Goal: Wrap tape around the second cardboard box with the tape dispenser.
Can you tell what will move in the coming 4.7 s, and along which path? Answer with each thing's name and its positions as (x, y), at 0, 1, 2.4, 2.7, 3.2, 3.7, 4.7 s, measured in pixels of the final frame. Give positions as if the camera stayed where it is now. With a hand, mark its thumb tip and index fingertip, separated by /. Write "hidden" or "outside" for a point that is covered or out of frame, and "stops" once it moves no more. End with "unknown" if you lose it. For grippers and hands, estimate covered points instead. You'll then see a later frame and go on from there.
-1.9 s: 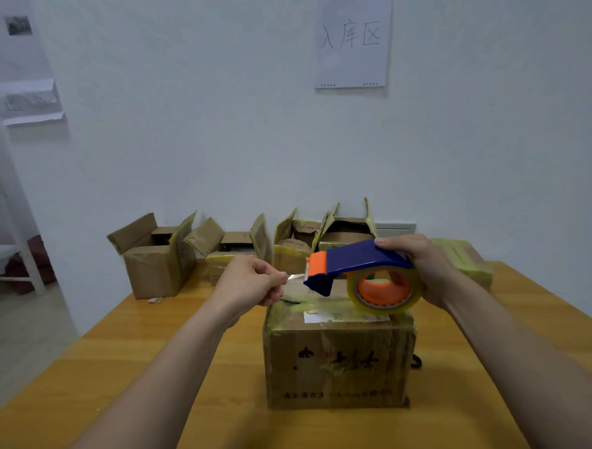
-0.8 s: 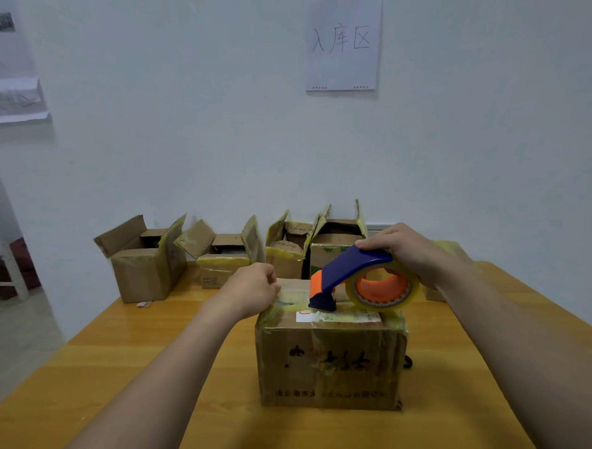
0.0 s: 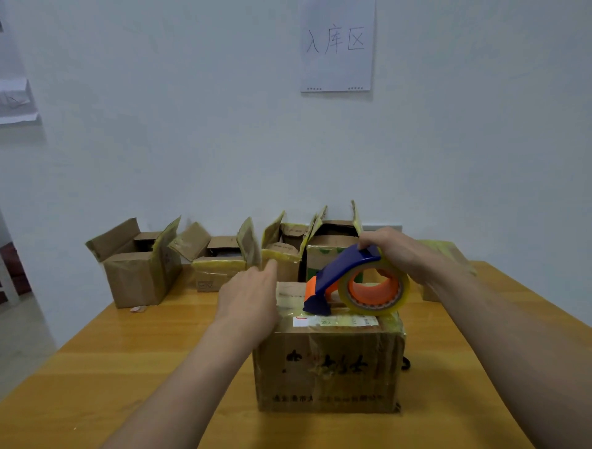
blue and orange tape dispenser: (359, 280) (403, 280) (421, 284) (366, 283) (360, 289) (381, 293) (387, 316)
closed cardboard box with white label and black print: (329, 350) (331, 350) (312, 347) (261, 347) (249, 348) stops
left hand: (273, 297)/(272, 271) (327, 337)/(293, 285) (386, 340)/(356, 282) (328, 336)/(308, 281) (318, 336)/(295, 281) (320, 338)/(296, 282) (343, 336)/(323, 276)
right hand: (355, 242)/(363, 256) (399, 239)/(397, 256) (423, 244)/(419, 259) (373, 246)/(369, 258) (366, 252)/(364, 265) (388, 258)/(385, 273) (404, 289)/(398, 303)

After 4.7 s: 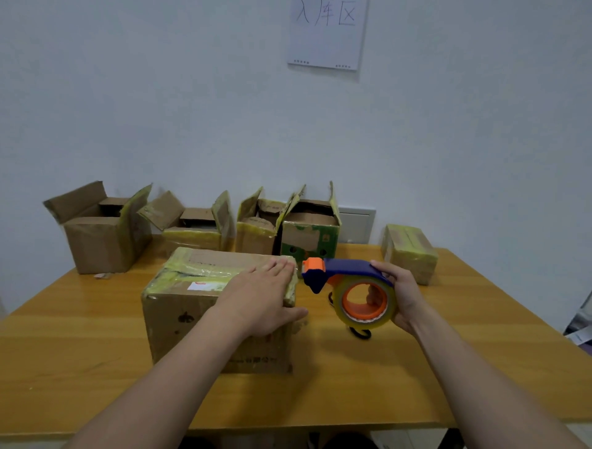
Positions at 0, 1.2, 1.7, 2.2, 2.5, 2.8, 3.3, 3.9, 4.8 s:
blue and orange tape dispenser: (353, 288) (342, 259) (329, 276) (344, 255) (341, 256) (332, 241) (265, 233) (272, 231) (316, 231)
left hand: (311, 304)/(296, 248) (310, 304)/(298, 252) (311, 302)/(306, 257) (314, 300)/(302, 283) (306, 287)/(304, 274) (301, 284)/(275, 239) (267, 280)/(252, 268) (191, 246)/(172, 274) (314, 303)/(279, 272)
right hand: (371, 264)/(365, 276) (323, 226)/(345, 235) (305, 251)/(325, 262) (339, 225)/(353, 249) (346, 224)/(351, 250) (352, 214)/(343, 234) (294, 213)/(281, 230) (299, 220)/(291, 225) (343, 222)/(327, 229)

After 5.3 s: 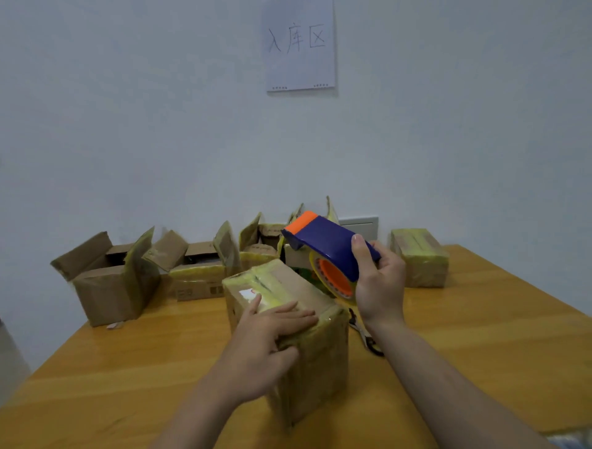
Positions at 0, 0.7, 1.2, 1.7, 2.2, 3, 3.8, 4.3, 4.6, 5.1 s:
blue and orange tape dispenser: (328, 253) (341, 264) (339, 259) (333, 267) (330, 274) (355, 287) (362, 295) (358, 294) (358, 295) (356, 301)
left hand: (295, 345)/(320, 308) (307, 321)/(311, 308) (271, 249)/(290, 260) (262, 269)/(294, 266) (273, 289)/(285, 289) (260, 286)/(266, 294) (263, 311)/(266, 312) stops
right hand: (360, 233)/(346, 252) (371, 238)/(354, 250) (361, 245)/(351, 244) (361, 244)/(340, 246) (356, 248)/(335, 250) (371, 259)/(361, 270) (366, 272)/(362, 279) (361, 269)/(363, 285) (360, 268)/(362, 284) (358, 278)/(361, 291)

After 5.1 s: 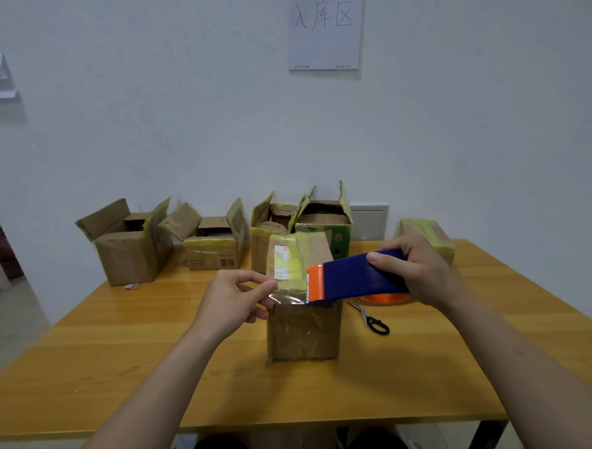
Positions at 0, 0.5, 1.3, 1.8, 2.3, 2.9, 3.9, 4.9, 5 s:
blue and orange tape dispenser: (363, 277) (360, 278) (390, 278) (399, 279) (396, 274) (387, 272) (345, 242) (287, 232) (287, 232)
closed cardboard box with white label and black print: (304, 303) (304, 303) (307, 301) (310, 300) (312, 299) (312, 302) (308, 296) (297, 312) (298, 312)
left hand: (276, 280)/(276, 279) (292, 265)/(287, 245) (300, 285)/(300, 274) (300, 287)/(299, 276) (354, 281)/(336, 255) (351, 282)/(335, 257) (339, 297)/(340, 276) (251, 265)/(267, 263) (250, 262)/(267, 263)
right hand: (367, 255)/(368, 268) (364, 258)/(370, 270) (396, 257)/(397, 276) (401, 261)/(404, 270) (390, 258)/(407, 265) (378, 259)/(399, 256) (348, 231)/(357, 249) (306, 215)/(297, 230) (304, 218)/(296, 237)

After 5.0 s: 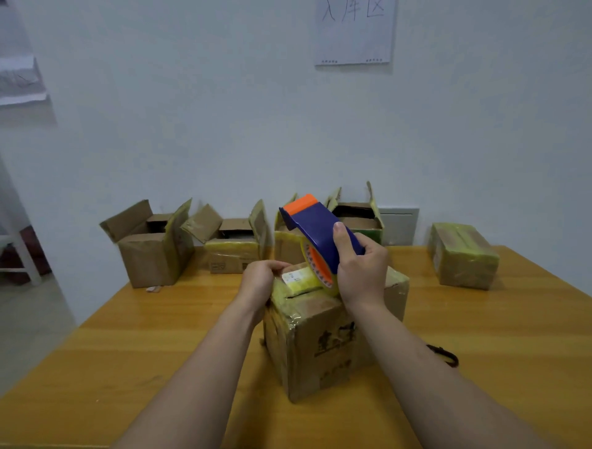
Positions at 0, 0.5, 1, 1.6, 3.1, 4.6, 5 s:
blue and orange tape dispenser: (319, 239) (320, 240) (320, 239) (320, 239) (316, 237) (369, 243) (378, 245)
closed cardboard box with white label and black print: (331, 328) (335, 329) (333, 328) (331, 330) (331, 327) (343, 328) (344, 331)
left hand: (276, 269)/(294, 270) (281, 265)/(282, 270) (270, 265)/(263, 295) (284, 276)/(263, 292) (287, 290)/(283, 329) (354, 345)/(371, 304) (366, 328)/(330, 261)
right hand: (339, 223)/(329, 244) (341, 225)/(332, 241) (338, 226)/(329, 244) (337, 225)/(332, 242) (334, 225)/(326, 247) (397, 227)/(380, 236) (407, 228)/(388, 236)

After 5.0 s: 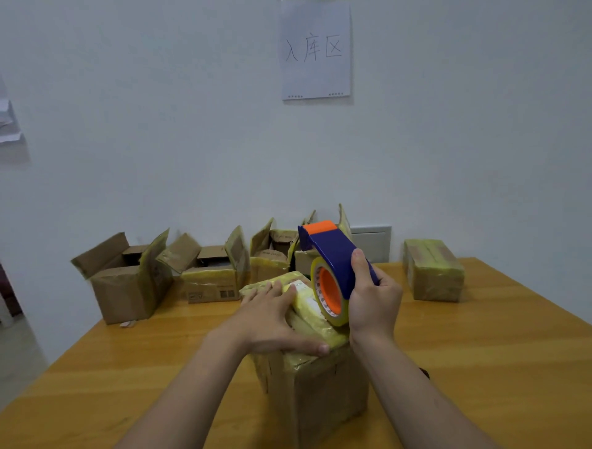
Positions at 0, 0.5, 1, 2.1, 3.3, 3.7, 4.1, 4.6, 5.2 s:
blue and orange tape dispenser: (336, 268) (329, 270) (335, 267) (347, 278) (368, 300) (400, 304) (394, 307) (389, 307) (388, 308)
closed cardboard box with white label and black print: (307, 356) (305, 358) (316, 348) (310, 351) stops
left hand: (327, 351)/(299, 285) (328, 359)/(315, 308) (320, 343)/(334, 322) (279, 262)/(312, 266) (289, 304)/(292, 305) (283, 317)/(281, 321) (281, 320)/(281, 321) (285, 321)/(282, 325) (282, 327)/(272, 306)
right hand: (360, 251)/(346, 259) (351, 254)/(340, 265) (363, 251)/(346, 260) (366, 248)/(349, 261) (379, 265)/(372, 286) (399, 270)/(394, 287) (392, 272)/(392, 293) (383, 274)/(381, 290) (377, 274)/(379, 292)

